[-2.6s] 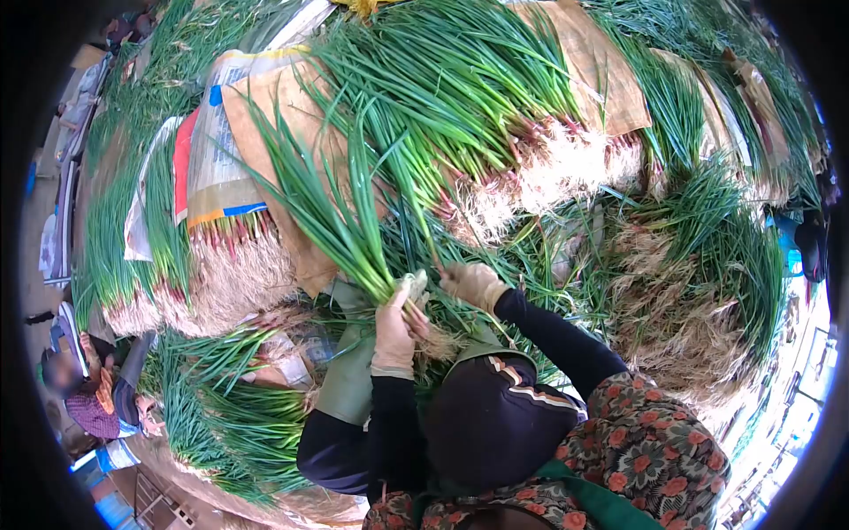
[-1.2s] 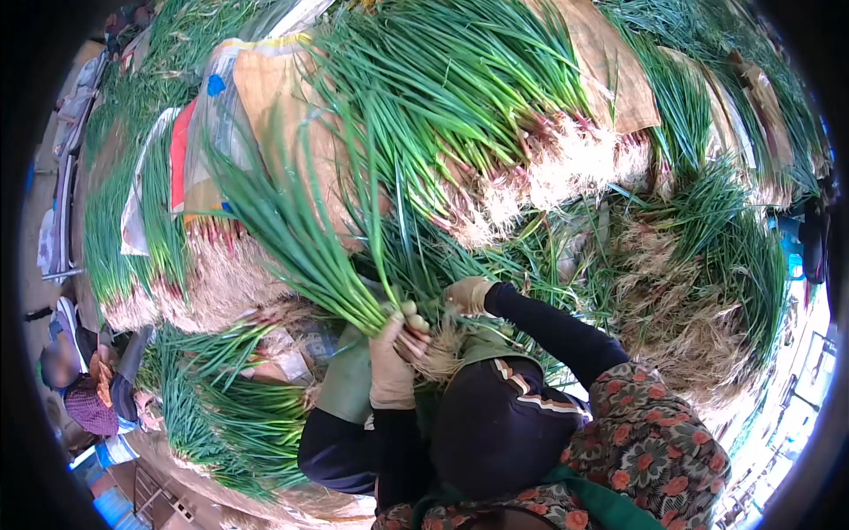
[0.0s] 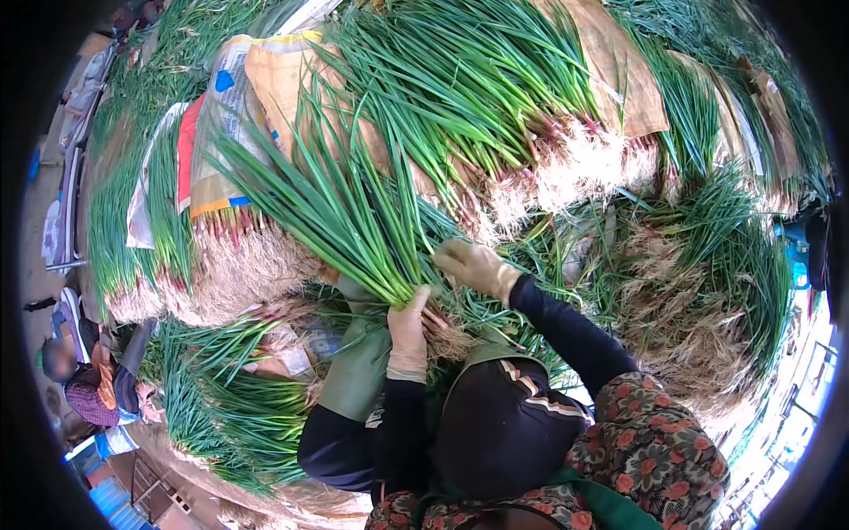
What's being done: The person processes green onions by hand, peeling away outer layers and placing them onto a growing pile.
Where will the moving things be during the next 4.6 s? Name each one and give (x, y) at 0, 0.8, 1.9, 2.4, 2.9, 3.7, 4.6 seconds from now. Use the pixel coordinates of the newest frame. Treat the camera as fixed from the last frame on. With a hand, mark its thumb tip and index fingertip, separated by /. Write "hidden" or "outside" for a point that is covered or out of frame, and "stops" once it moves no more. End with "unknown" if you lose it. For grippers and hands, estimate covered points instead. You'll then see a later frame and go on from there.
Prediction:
bunch of green onions: (356, 241) (353, 242) (348, 231) (368, 226) (365, 234) (330, 251) (362, 234)
single green onion: hidden (415, 216) (377, 219) (430, 225) (408, 222) hidden hidden
left hand: (422, 288)/(430, 294) (411, 291)/(421, 290) (392, 291)/(413, 270) (419, 279)/(429, 276) (416, 286)/(429, 286) (394, 291)/(393, 275) (404, 283)/(420, 268)
right hand: (446, 270)/(441, 264) (442, 269)/(452, 262) (463, 298)/(462, 284) (448, 310)/(447, 294) (425, 250)/(424, 260) (520, 300)/(527, 292) (462, 215)/(462, 214)

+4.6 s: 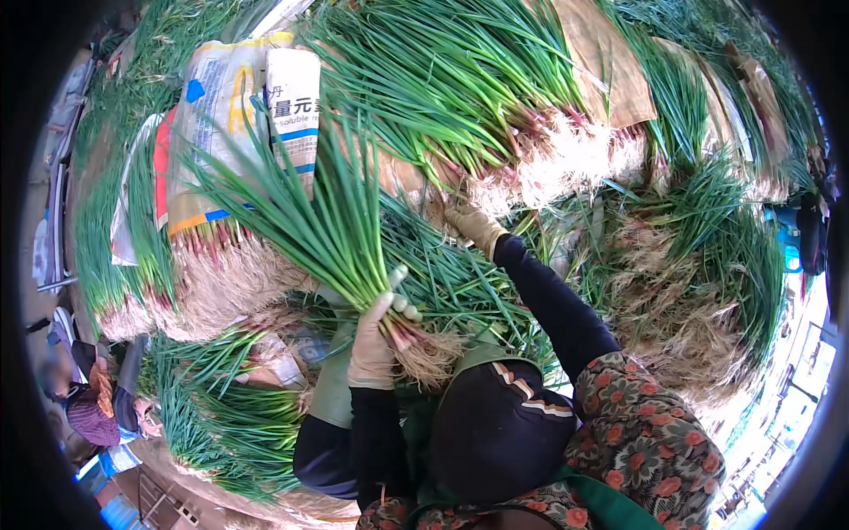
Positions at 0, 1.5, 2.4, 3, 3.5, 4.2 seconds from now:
single green onion: (424, 162) (415, 167) (410, 163) (400, 198) (401, 222) hidden
left hand: (385, 294)/(401, 277) (398, 294)/(412, 275) (378, 285)/(393, 267) (404, 287)/(416, 278) (389, 291)/(413, 283) (399, 296)/(416, 277)
right hand: (444, 216)/(444, 215) (443, 238)/(437, 215) (447, 214)/(454, 207) (409, 245)/(417, 250) (409, 255)/(405, 275) (415, 213)/(421, 209)

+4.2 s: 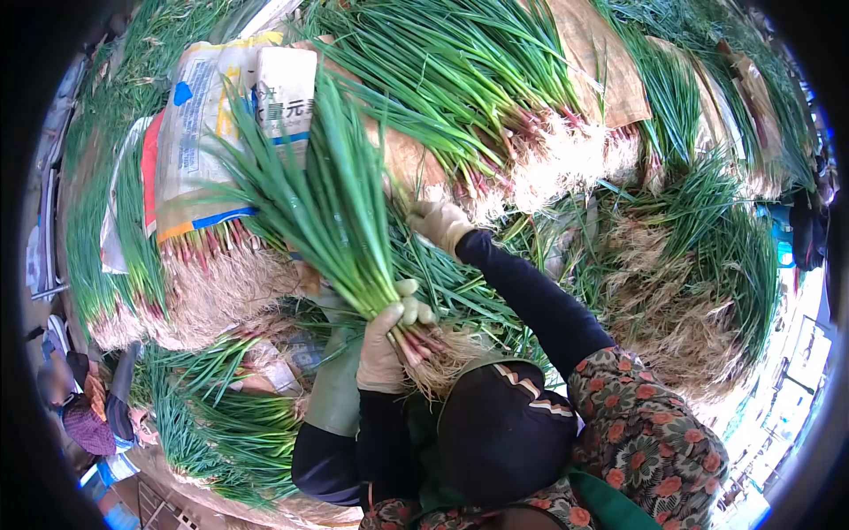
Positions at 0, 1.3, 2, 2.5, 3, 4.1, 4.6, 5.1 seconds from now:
bunch of green onions: (345, 245) (347, 248) (345, 250) (345, 250) (351, 243) (358, 241) stops
single green onion: (389, 179) (411, 222) (414, 190) (395, 228) hidden hidden hidden hidden
single green onion: hidden hidden hidden hidden (413, 184) (398, 222) (412, 238) hidden
left hand: (395, 305)/(411, 284) (399, 292)/(419, 282) (396, 300)/(411, 288) (394, 303)/(410, 286) (401, 296)/(423, 288) (393, 292)/(428, 285) (402, 282)/(425, 268) (401, 288)/(425, 288)
right hand: (408, 217)/(414, 213) (503, 254)/(494, 234) (418, 225)/(423, 217) (435, 247)/(438, 248) (464, 261)/(467, 256) (474, 288)/(477, 271) (461, 318)/(453, 310) (413, 255)/(416, 253)

